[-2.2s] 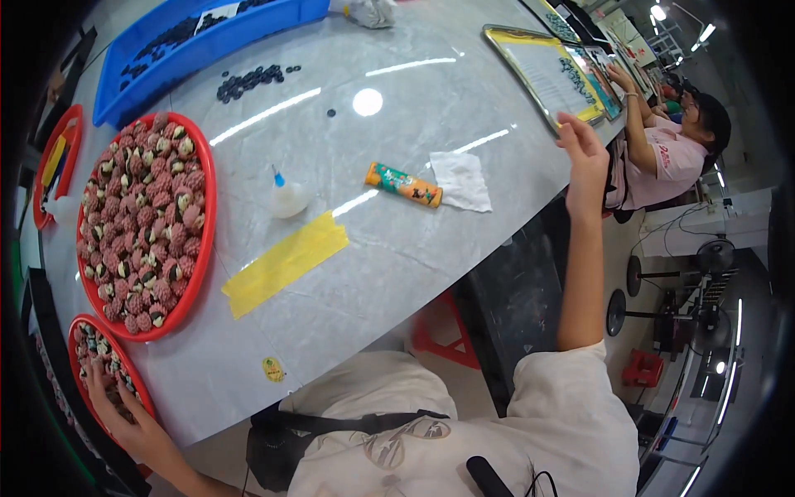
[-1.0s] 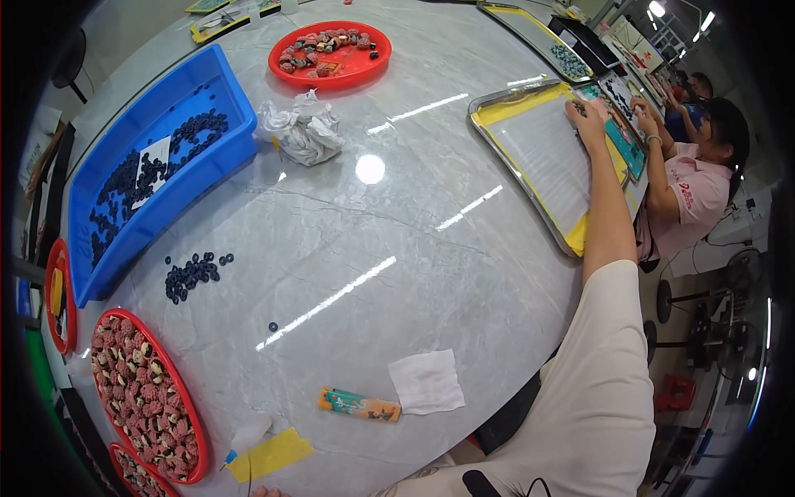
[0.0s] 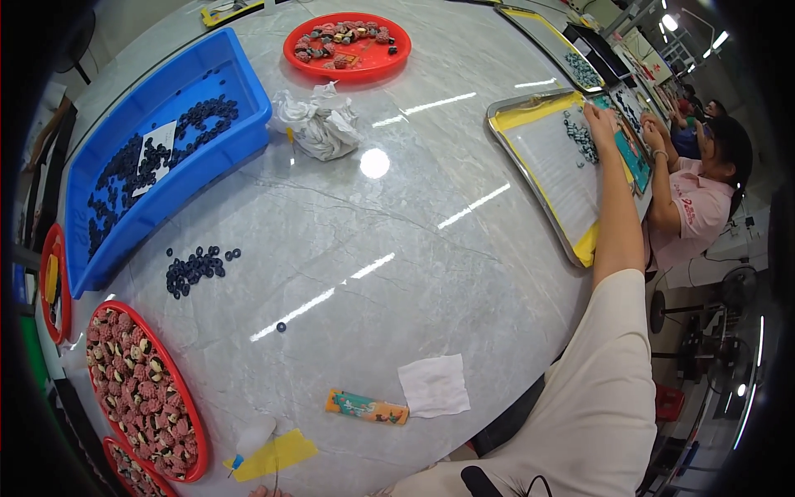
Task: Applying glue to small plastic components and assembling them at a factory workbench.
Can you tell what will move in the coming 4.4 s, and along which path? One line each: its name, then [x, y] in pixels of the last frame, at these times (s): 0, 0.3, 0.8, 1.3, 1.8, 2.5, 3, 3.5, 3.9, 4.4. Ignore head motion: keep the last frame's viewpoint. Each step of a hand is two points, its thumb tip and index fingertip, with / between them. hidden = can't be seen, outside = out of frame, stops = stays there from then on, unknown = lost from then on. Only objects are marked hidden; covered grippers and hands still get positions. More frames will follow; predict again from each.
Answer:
bunch of small gray-blue figurine bodies: [580, 138] [580, 138] [577, 137] [566, 151] [565, 134] [570, 126] hidden hidden hidden hidden
left hand: outside/[282, 494] outside outside outside/[289, 491] outside/[294, 495] stops
right hand: [585, 104]/[584, 106] [570, 110]/[572, 107] [572, 118]/[568, 106] [568, 153]/[560, 139] [548, 132]/[562, 112] [565, 125]/[571, 126] [575, 122]/[580, 120] [566, 114]/[570, 114] [578, 116]/[580, 114] [571, 127]/[577, 131]

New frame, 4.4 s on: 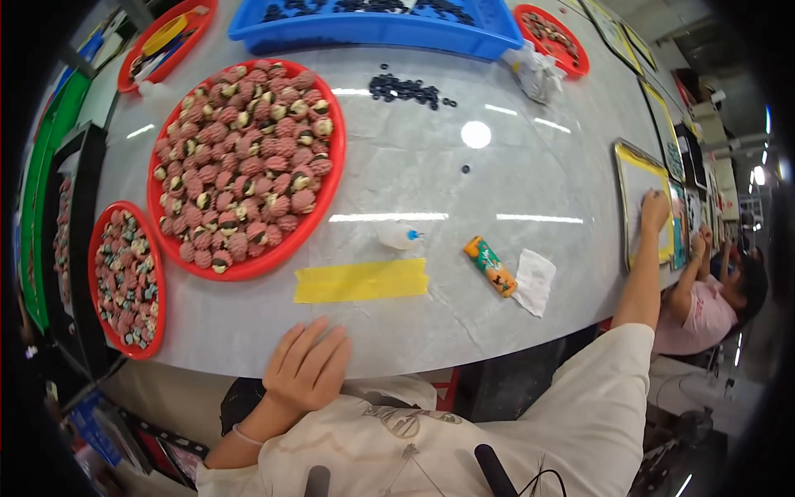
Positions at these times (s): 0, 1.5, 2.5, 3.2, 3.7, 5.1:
clear glue bottle with blue needle tip: [397, 237] [397, 237] [397, 237] [397, 237] [397, 237] [398, 324]
bunch of small gray-blue figurine bodies: hidden [549, 200] [549, 200] [548, 201] [533, 206] [525, 215]
left hand: [329, 354]/[342, 344] [320, 359]/[332, 343] [324, 356]/[338, 341] [323, 354]/[342, 343] [237, 162]/[247, 140] [285, 348]/[317, 311]
right hand: [653, 188]/[655, 194] [636, 183]/[639, 166] [644, 201]/[644, 194] [564, 180]/[552, 158] [535, 215]/[533, 181] [439, 335]/[425, 278]

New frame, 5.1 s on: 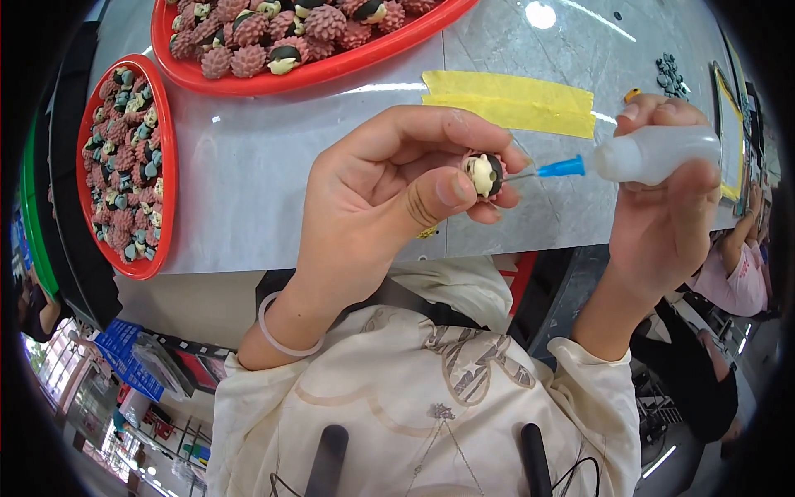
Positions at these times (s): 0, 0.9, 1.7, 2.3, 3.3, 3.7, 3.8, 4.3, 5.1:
clear glue bottle with blue needle tip: [652, 155] [655, 180] [644, 57] [615, 40] [615, 40] [615, 40] [615, 40] [615, 40] [604, 39]
pink and cream figurine head: [483, 175] [486, 169] [484, 175] [490, 180] [498, 189] [495, 182] [495, 177] hidden hidden
small gray-blue figurine body: hidden hidden hidden hidden [536, 194] [518, 186] [514, 183] hidden hidden
left hand: [471, 180]/[483, 128] [471, 171]/[488, 131] [484, 185]/[485, 149] [489, 186]/[475, 148] [494, 209]/[480, 145] [493, 207]/[483, 153] [491, 204]/[482, 160] [82, 143]/[76, 100] outside
right hand: [709, 182]/[648, 104] [696, 240]/[669, 131] [632, 78]/[655, 52] [683, 109]/[685, 96] [534, 215]/[569, 187] [521, 194]/[552, 179] [516, 199]/[547, 181] [690, 241]/[675, 171] [612, 62]/[613, 26]

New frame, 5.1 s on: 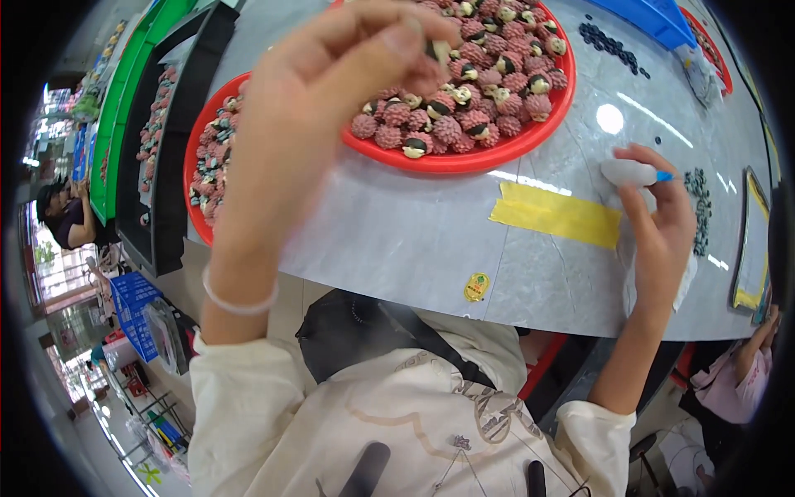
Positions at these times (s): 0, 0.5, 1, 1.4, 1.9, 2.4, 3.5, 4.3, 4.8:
clear glue bottle with blue needle tip: [631, 173] [656, 275] [626, 269] [627, 291] [626, 189] stops
pink and cream figurine head: [436, 52] [524, 251] [526, 262] [524, 259] [519, 264] [528, 270] [537, 273] hidden hidden
left hand: [438, 59]/[448, 53] [521, 256]/[530, 226] [518, 257]/[534, 233] [517, 254]/[533, 236] [509, 260]/[517, 245] [520, 263]/[526, 247] [529, 280]/[525, 247] [226, 151]/[232, 126] [392, 100]/[388, 84]
right hand: [639, 188]/[647, 154] [659, 303]/[665, 240] [664, 291]/[652, 237] [652, 349]/[667, 273] [626, 203]/[645, 177] [688, 205]/[690, 187] [552, 292]/[576, 282] [654, 322]/[664, 282] [677, 263]/[678, 245]

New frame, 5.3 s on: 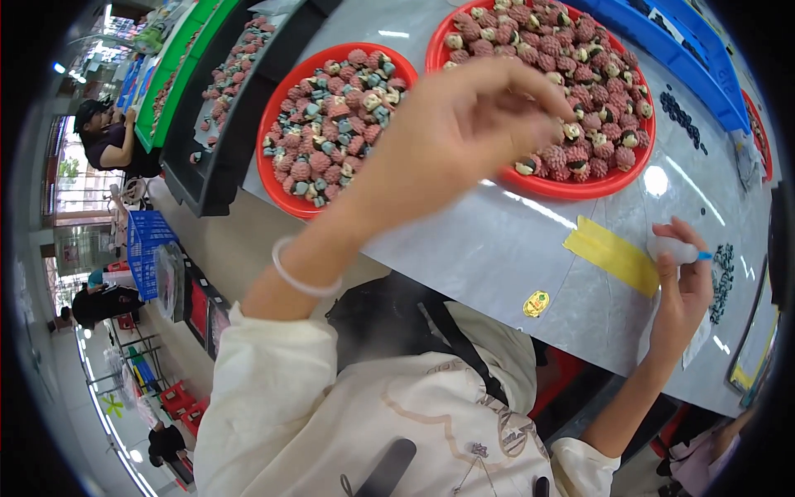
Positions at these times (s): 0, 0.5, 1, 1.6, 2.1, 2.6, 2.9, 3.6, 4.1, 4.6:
clear glue bottle with blue needle tip: [673, 251] [685, 318] [672, 321] [697, 254] [682, 237] stops
pink and cream figurine head: hidden [596, 274] [595, 278] [598, 278] [594, 282] [595, 282] [600, 287] [599, 292] [590, 280] hidden
small gray-blue figurine body: hidden hidden hidden hidden hidden [697, 312] [657, 314] [612, 303] hidden hidden
left hand: [546, 138]/[550, 120] [594, 276]/[604, 256] [596, 273]/[604, 257] [596, 274]/[601, 263] [596, 278]/[593, 263] [593, 277]/[597, 264] [603, 283]/[602, 261] [600, 299]/[595, 269] [601, 302]/[600, 266] [373, 105]/[385, 83]
right hand: [670, 250]/[681, 225] [688, 346]/[701, 292] [684, 357]/[698, 304] [691, 272]/[711, 255] [715, 284]/[718, 271] [708, 315]/[705, 291] [667, 324]/[662, 293] [598, 319]/[629, 304] [589, 308]/[608, 290] [674, 338]/[676, 305]

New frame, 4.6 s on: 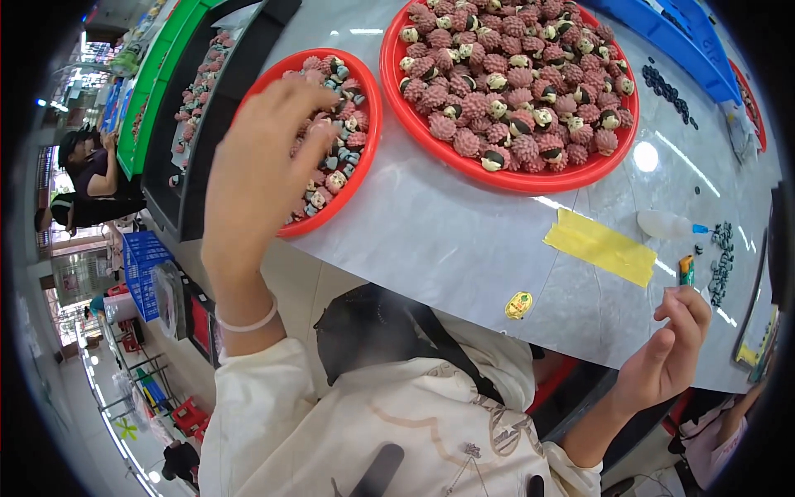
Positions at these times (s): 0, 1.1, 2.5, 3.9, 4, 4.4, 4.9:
clear glue bottle with blue needle tip: [665, 225] [677, 278] [663, 333] [668, 226] stops
pink and cream figurine head: hidden [562, 271] [578, 283] [577, 286] [578, 286] [584, 292] [585, 297]
small gray-blue figurine body: hidden hidden hidden [698, 300] [690, 306] [636, 312] [599, 309]
left hand: [325, 119]/[335, 94] [555, 274]/[561, 239] [577, 278]/[589, 256] [572, 280]/[578, 263] [572, 280]/[581, 263] [583, 287]/[590, 260] [584, 298]/[579, 264]
right hand: [669, 338]/[671, 300] [679, 289]/[683, 254] [677, 369]/[694, 313] [708, 305]/[707, 274] [704, 309]/[698, 279] [648, 322]/[644, 290] [590, 323]/[621, 307]

